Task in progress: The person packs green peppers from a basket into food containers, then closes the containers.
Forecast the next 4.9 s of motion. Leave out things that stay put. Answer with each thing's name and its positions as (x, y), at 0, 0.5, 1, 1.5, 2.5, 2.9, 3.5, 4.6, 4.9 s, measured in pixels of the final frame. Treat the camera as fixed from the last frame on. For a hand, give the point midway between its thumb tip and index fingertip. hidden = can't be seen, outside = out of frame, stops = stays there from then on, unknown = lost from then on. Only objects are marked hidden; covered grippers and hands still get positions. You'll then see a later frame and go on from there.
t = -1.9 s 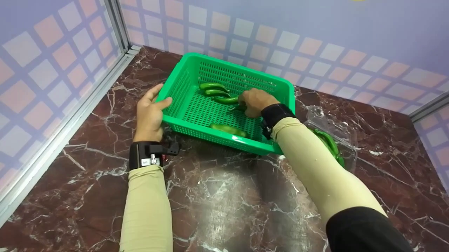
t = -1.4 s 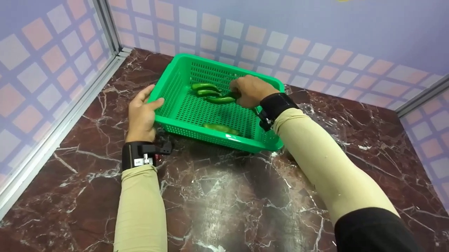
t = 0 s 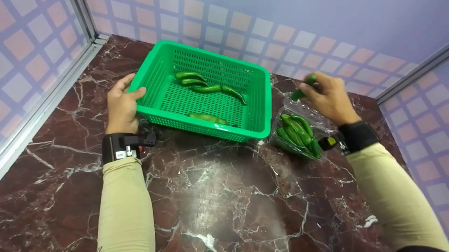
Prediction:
slim dark green pepper: (303, 88) (328, 125) (321, 142) (315, 145) (314, 145) (313, 144) stops
right hand: (297, 85) (324, 122) (317, 137) (315, 142) (313, 144) (313, 142) (296, 121) (212, 99) (197, 112)

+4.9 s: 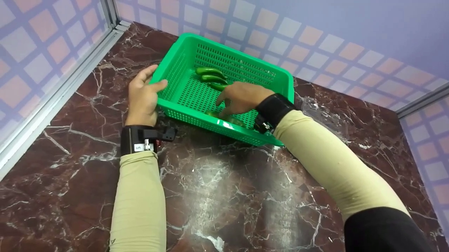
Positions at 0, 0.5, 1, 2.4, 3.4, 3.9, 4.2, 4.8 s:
large light green pepper: (224, 118) (225, 116) (225, 116) (281, 94) (326, 139) (323, 142) stops
right hand: (216, 111) (214, 115) (221, 113) (276, 94) (320, 136) (313, 132) (316, 131) (319, 138)

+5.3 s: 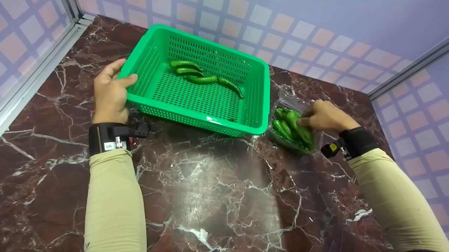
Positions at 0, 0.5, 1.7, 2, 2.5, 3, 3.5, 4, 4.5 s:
long curved green pepper: (232, 85) (232, 85) (232, 85) (232, 85) (232, 85) (232, 85) (232, 85) (223, 81) (221, 83)
right hand: (296, 122) (294, 122) (297, 121) (296, 123) (296, 122) (296, 106) (243, 63) (226, 79) (224, 82)

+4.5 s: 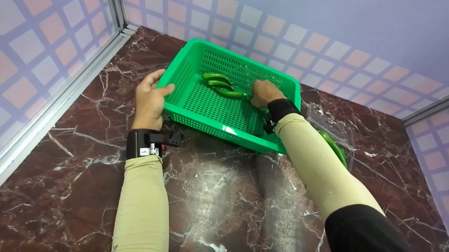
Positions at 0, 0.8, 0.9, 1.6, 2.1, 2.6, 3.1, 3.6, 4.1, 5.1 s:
long curved green pepper: (250, 98) (249, 96) (248, 95) (248, 92) (263, 91) (269, 90) (282, 90) (297, 95) (306, 101) (310, 124)
right hand: (253, 97) (244, 94) (243, 95) (240, 92) (246, 85) (249, 84) (261, 86) (277, 86) (289, 92) (308, 117)

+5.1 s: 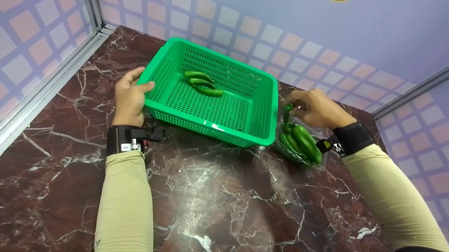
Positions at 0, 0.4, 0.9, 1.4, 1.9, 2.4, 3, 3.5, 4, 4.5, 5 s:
long curved green pepper: (286, 117) (287, 122) (286, 129) (286, 130) (284, 131) (285, 131) (285, 134) hidden hidden hidden hidden
right hand: (285, 110) (294, 119) (292, 133) (287, 136) (286, 137) (286, 135) (278, 103) (231, 81) (209, 91) (216, 97) (218, 96)

